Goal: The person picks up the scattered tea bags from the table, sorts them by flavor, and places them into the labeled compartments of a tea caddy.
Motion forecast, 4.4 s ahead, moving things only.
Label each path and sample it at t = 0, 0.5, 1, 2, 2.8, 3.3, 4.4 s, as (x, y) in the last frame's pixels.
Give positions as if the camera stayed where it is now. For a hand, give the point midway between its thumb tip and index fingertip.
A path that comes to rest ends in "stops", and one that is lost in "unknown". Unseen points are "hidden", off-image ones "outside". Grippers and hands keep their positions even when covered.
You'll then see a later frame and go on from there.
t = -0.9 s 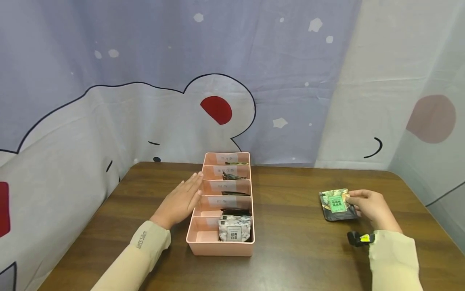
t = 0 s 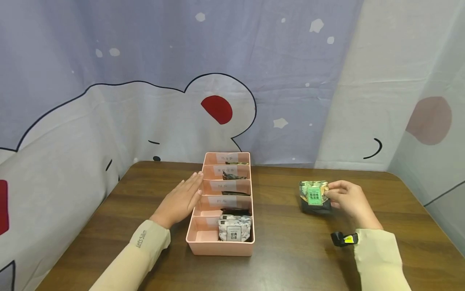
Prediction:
green and black tea bag: (315, 196) (306, 190) (298, 185) (275, 163) (252, 152) (237, 151) hidden
right hand: (321, 190) (313, 186) (306, 181) (284, 162) (261, 151) (248, 149) unknown

